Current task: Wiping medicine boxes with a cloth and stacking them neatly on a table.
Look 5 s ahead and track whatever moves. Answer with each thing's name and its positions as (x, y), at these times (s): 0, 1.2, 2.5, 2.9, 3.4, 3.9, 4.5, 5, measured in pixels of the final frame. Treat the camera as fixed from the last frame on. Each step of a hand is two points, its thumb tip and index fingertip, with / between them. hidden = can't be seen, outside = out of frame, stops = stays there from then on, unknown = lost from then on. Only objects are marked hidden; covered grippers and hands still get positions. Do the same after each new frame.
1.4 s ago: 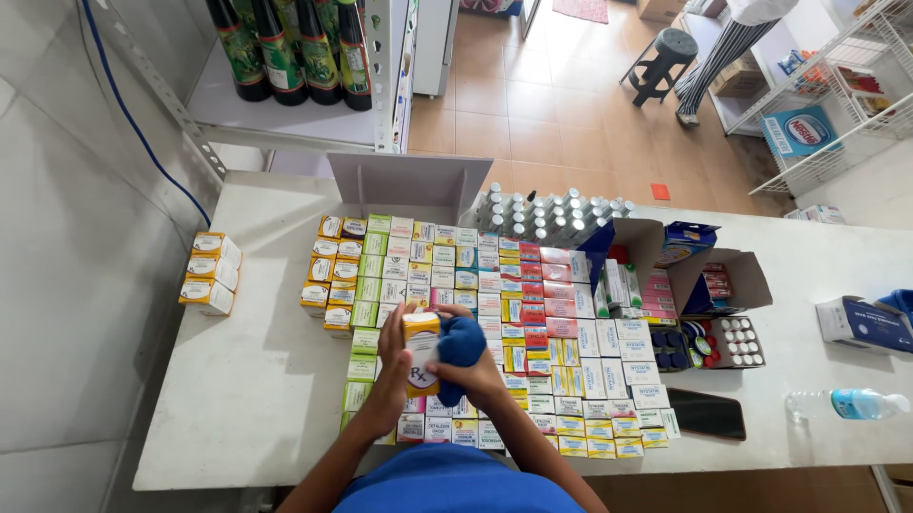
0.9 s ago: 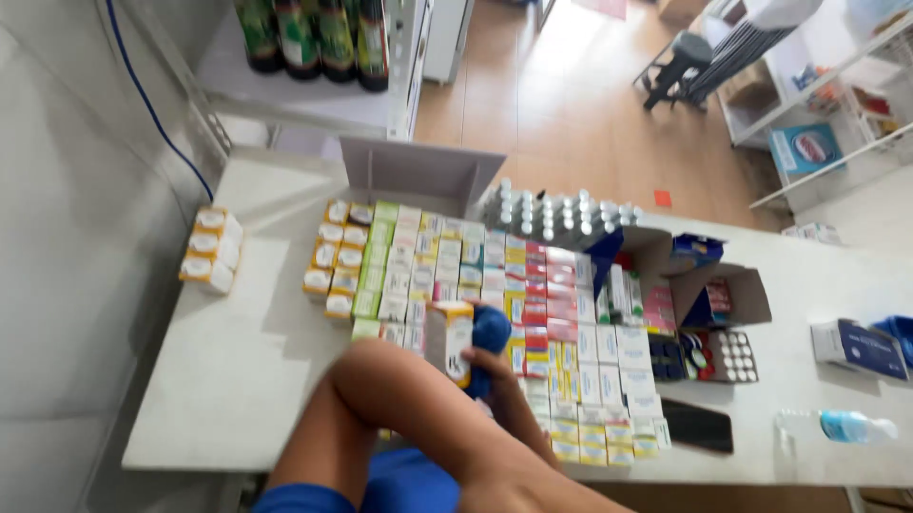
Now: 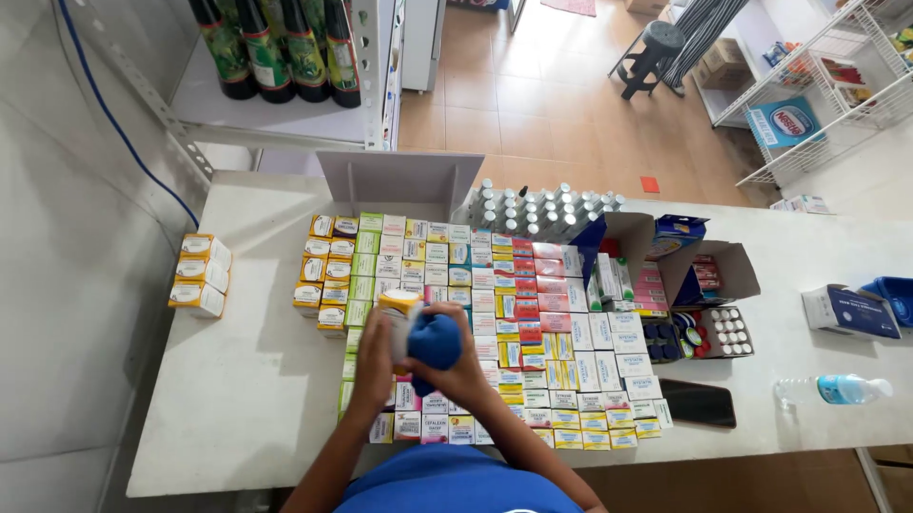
blue cloth: (434, 342) (481, 346) (400, 312) (398, 315) (401, 315) (399, 318) (402, 320) (438, 340)
yellow and white medicine box: (398, 325) (428, 350) (172, 352) (165, 338) (171, 335) (181, 332) (186, 325) (186, 325)
yellow and white medicine box: (331, 319) (331, 319) (331, 319) (331, 319) (331, 319) (331, 319) (331, 319) (331, 341)
left hand: (387, 319)/(397, 309) (448, 362)/(422, 312) (230, 340)/(190, 351) (220, 329)/(180, 340) (227, 325)/(178, 338) (234, 326)/(194, 331) (268, 350)/(205, 369) (342, 350)/(332, 321)
right hand: (398, 365)/(424, 313) (449, 354)/(470, 320) (375, 324)/(394, 294) (373, 326)/(390, 297) (376, 326)/(392, 297) (377, 328)/(391, 298) (377, 331)/(394, 300) (411, 343)/(427, 337)

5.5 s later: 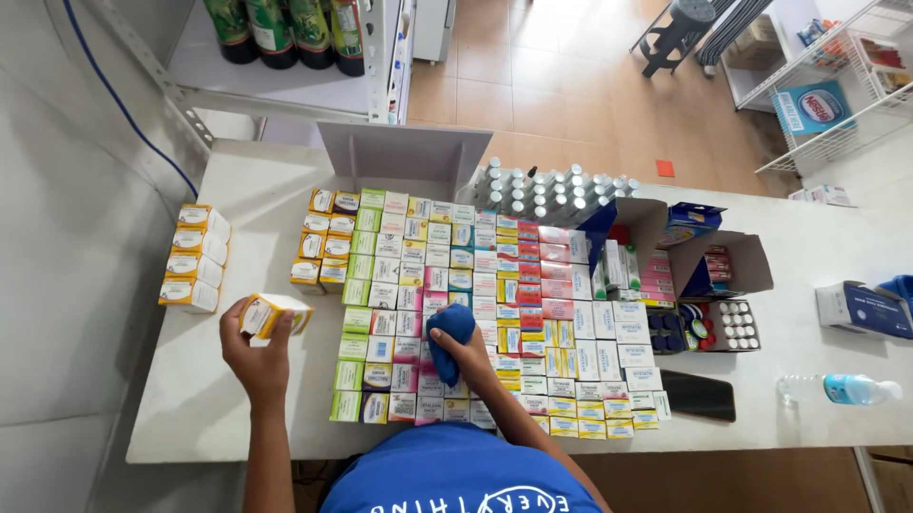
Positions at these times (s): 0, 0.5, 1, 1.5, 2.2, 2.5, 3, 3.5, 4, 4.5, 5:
blue cloth: (451, 332) (443, 321) (438, 317) (439, 320) (446, 330) (443, 320) (436, 338) (445, 308) (434, 306) (453, 303) (419, 302)
yellow and white medicine box: (274, 316) (420, 334) (419, 330) (419, 329) (425, 331) (424, 317) (419, 332) (422, 325) (414, 309) (422, 312) (386, 329)
left hand: (295, 312)/(251, 300) (448, 340)/(436, 320) (443, 343)/(434, 321) (447, 343)/(436, 322) (450, 345)/(435, 319) (438, 312)/(435, 310) (424, 344)/(432, 321) (440, 341)/(427, 311) (435, 317)/(426, 302) (440, 324)/(420, 304) (397, 347)/(378, 320)
right hand: (428, 331)/(438, 314) (421, 341)/(437, 284) (424, 332)/(437, 289) (426, 336)/(438, 297) (441, 344)/(444, 301) (440, 335)/(437, 287) (418, 347)/(429, 325) (438, 312)/(446, 293) (427, 318)/(434, 292) (436, 310)/(449, 292) (402, 309)/(419, 291)

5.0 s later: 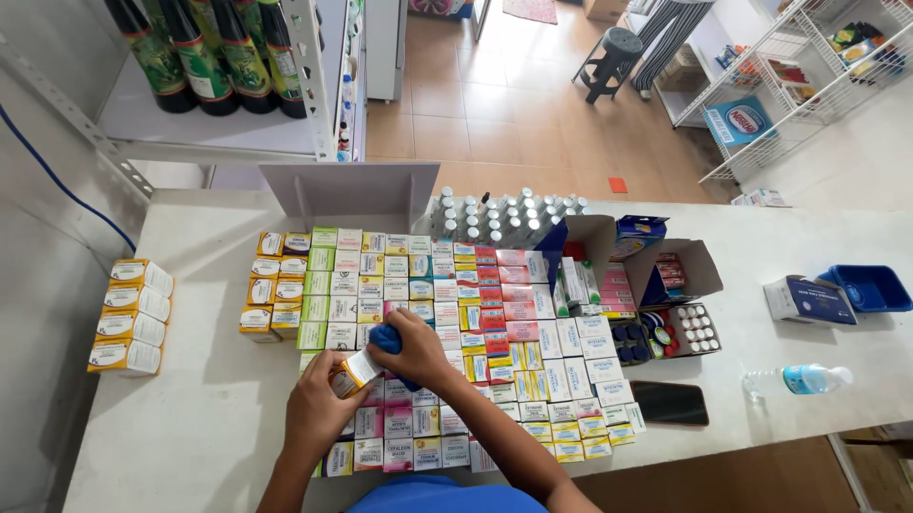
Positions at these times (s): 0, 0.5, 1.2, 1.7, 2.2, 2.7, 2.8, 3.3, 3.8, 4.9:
blue cloth: (387, 342) (398, 355) (408, 348) (410, 340) (393, 363) (399, 359) (399, 357) (410, 349) (393, 372) (403, 356)
yellow and white medicine box: (355, 373) (366, 381) (379, 370) (382, 366) (374, 377) (380, 377) (380, 375) (383, 360) (377, 382) (358, 380)
left hand: (368, 392)/(345, 366) (375, 403)/(362, 370) (389, 392)/(372, 355) (385, 390)/(374, 350) (387, 397)/(379, 350) (397, 389)/(381, 348) (387, 393)/(383, 347) (404, 381)/(375, 332) (395, 404)/(363, 338) (376, 395)/(357, 364)
right hand: (370, 351)/(386, 331) (381, 362)/(396, 348) (397, 357)/(414, 339) (397, 347)/(415, 331) (374, 370)/(393, 351) (382, 367)/(398, 351) (382, 364)/(400, 346) (391, 356)/(405, 339) (376, 386)/(394, 366) (386, 363)/(400, 345)

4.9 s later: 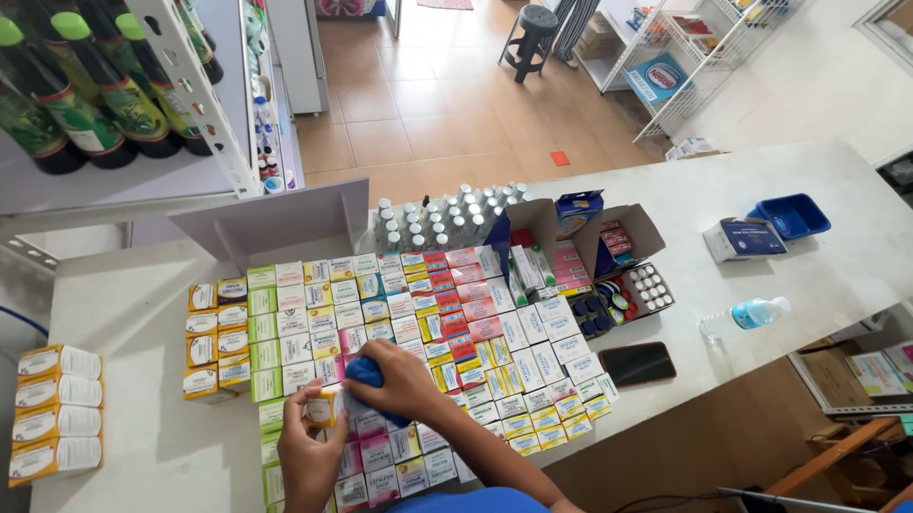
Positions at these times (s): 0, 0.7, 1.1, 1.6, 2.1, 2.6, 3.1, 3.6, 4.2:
blue cloth: (365, 375) (439, 282) (346, 391) (359, 384) (358, 397) (346, 399) (324, 419) (324, 425) (327, 429)
yellow and white medicine box: (324, 409) (329, 414) (317, 426) (339, 415) (325, 421) outside (78, 494) (76, 481) (81, 481)
left hand: (346, 420)/(319, 393) (359, 426)/(336, 390) (360, 423)/(335, 393) (375, 418)/(353, 387) (370, 412)/(347, 392) (242, 497)/(190, 478) (136, 456)/(86, 476) (130, 445)/(80, 472) (159, 446)/(50, 509)
right hand: (348, 387)/(361, 364) (415, 275)/(438, 190) (334, 407)/(343, 375) (359, 401)/(353, 367) (340, 417)/(344, 383) (312, 402)/(321, 386) (290, 418)/(299, 401) (294, 427)/(301, 406) (296, 431)/(302, 411)

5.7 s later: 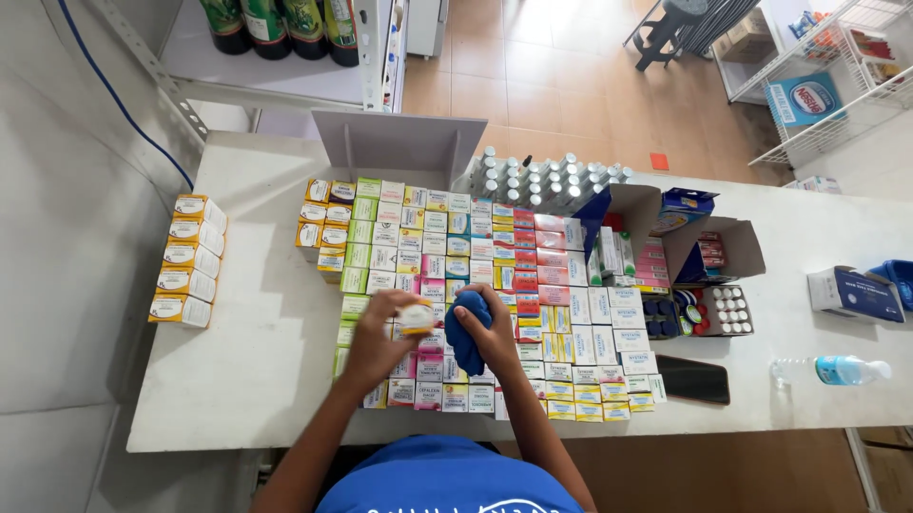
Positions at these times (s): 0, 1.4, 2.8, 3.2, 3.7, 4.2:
blue cloth: (466, 326) (473, 306) (473, 291) stops
yellow and white medicine box: (414, 319) (441, 315) (437, 313) stops
left hand: (433, 330)/(420, 300) (451, 330)/(440, 308) (443, 334)/(427, 306) stops
right hand: (451, 307)/(454, 293) (454, 302)/(472, 289) (459, 282)/(477, 280) (459, 285)/(479, 283) stops

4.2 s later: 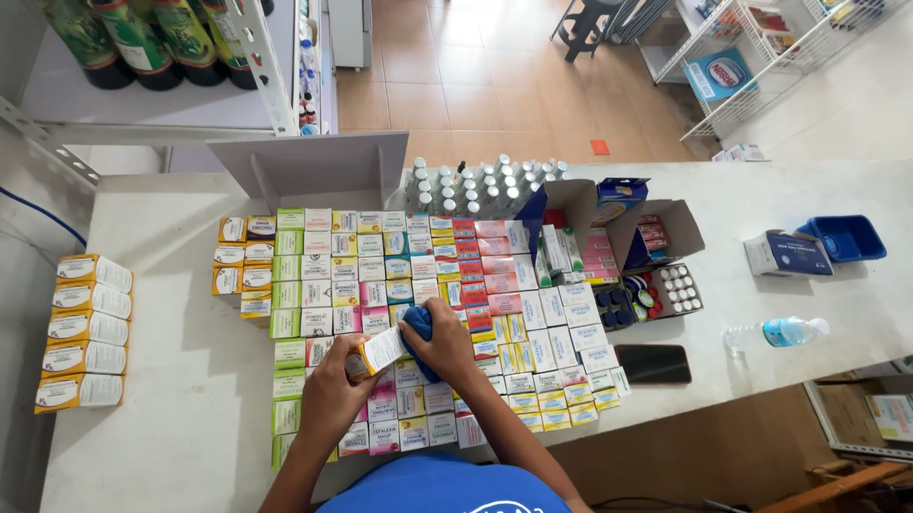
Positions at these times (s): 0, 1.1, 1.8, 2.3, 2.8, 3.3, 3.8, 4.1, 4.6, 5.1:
blue cloth: (417, 328) (410, 345) (383, 354) (414, 340) (414, 339) (404, 354) (356, 377) (365, 379) (344, 396) (348, 400)
yellow and white medicine box: (375, 353) (372, 354) (365, 369) (377, 363) (379, 360) (368, 373) (327, 391) (325, 401) (124, 490) (136, 432)
left hand: (380, 377)/(363, 343) (382, 376)/(356, 330) (375, 390)/(369, 353) (385, 387)/(372, 344) (383, 372)/(373, 344) (371, 397)/(358, 335) (344, 399)/(333, 369) (352, 407)/(321, 376) (159, 482)/(72, 474) (172, 436)/(119, 445)
right hand: (400, 324)/(421, 313) (388, 343)/(406, 331) (364, 354)/(381, 339) (391, 333)/(413, 329) (394, 336)/(414, 320) (371, 346)/(393, 336) (326, 372)/(351, 355) (330, 373)/(355, 357) (306, 399)/(330, 379) (311, 403)/(332, 384)

